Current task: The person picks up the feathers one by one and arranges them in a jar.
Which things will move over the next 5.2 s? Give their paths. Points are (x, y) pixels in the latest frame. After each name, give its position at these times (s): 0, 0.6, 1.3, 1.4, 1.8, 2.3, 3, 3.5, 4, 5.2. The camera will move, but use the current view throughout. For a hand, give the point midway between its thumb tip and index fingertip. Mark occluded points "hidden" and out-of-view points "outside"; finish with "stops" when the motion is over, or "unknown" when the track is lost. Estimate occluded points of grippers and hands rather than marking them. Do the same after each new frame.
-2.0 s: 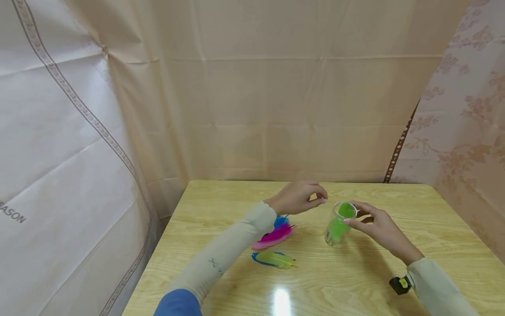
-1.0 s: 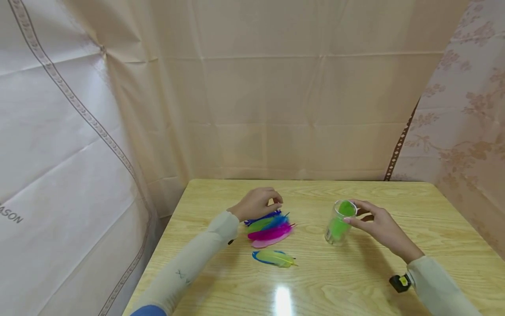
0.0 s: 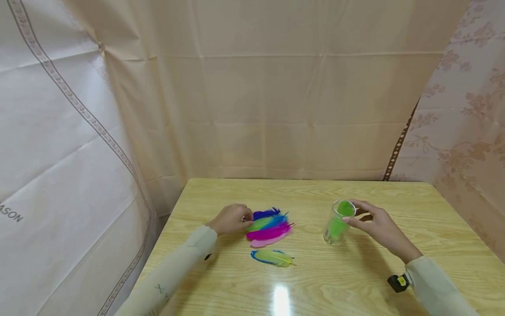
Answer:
green feather: (260, 224) (260, 224) (261, 222) (261, 222) (261, 219) (261, 216) (261, 210) (262, 205) (264, 203) (270, 197)
left hand: (254, 223) (251, 230) (252, 225) (253, 224) (253, 219) (251, 216) (250, 207) (250, 203) (252, 200) (256, 194)

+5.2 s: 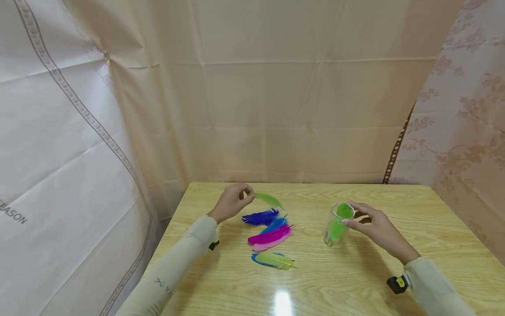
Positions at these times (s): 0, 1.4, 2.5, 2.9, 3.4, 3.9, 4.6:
green feather: (269, 199) (285, 191) (299, 189) (308, 189) (316, 189) (323, 191) (331, 198)
left hand: (256, 196) (271, 188) (284, 185) (292, 184) (299, 183) (307, 184) (317, 188)

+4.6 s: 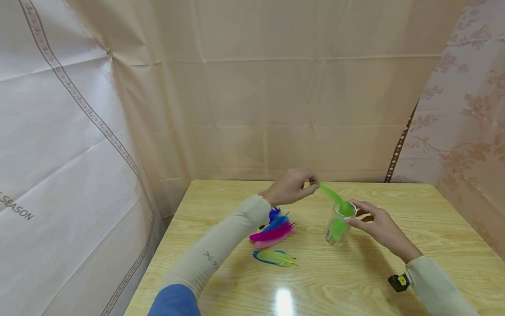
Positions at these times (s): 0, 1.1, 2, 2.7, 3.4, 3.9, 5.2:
green feather: (333, 196) (342, 206) (343, 217) stops
left hand: (319, 186) (337, 196) (335, 204) (313, 203) (293, 208) (279, 215) (256, 232)

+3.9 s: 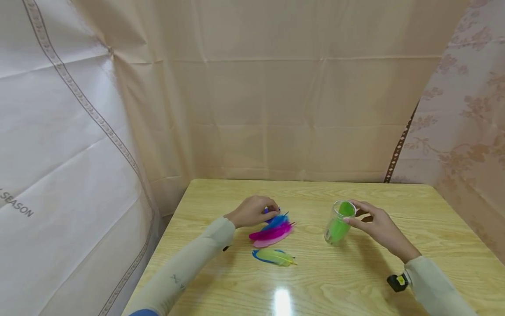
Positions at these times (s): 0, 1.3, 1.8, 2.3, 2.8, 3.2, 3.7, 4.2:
magenta feather: (271, 233) (271, 233) (271, 233) (272, 233) (270, 232) (271, 230) (270, 227) (268, 223)
left hand: (279, 214) (256, 231) (255, 239) (255, 237) (254, 228) (256, 223) (255, 218) (256, 211)

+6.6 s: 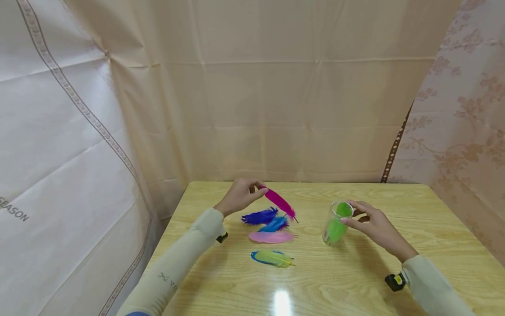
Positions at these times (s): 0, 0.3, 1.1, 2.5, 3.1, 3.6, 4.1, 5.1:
magenta feather: (280, 203) (284, 200) (296, 197) (312, 189) (318, 185) (326, 185) (332, 192) (337, 207)
left hand: (268, 192) (272, 190) (282, 185) (299, 177) (305, 172) (314, 172) (321, 178) (334, 195)

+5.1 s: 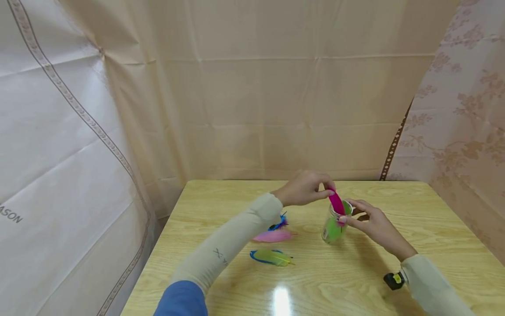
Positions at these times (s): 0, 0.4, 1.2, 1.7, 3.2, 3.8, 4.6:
magenta feather: (337, 205) (338, 211) (335, 220) stops
left hand: (334, 193) (336, 199) (321, 200) (302, 203) (253, 221) (251, 233) (254, 236)

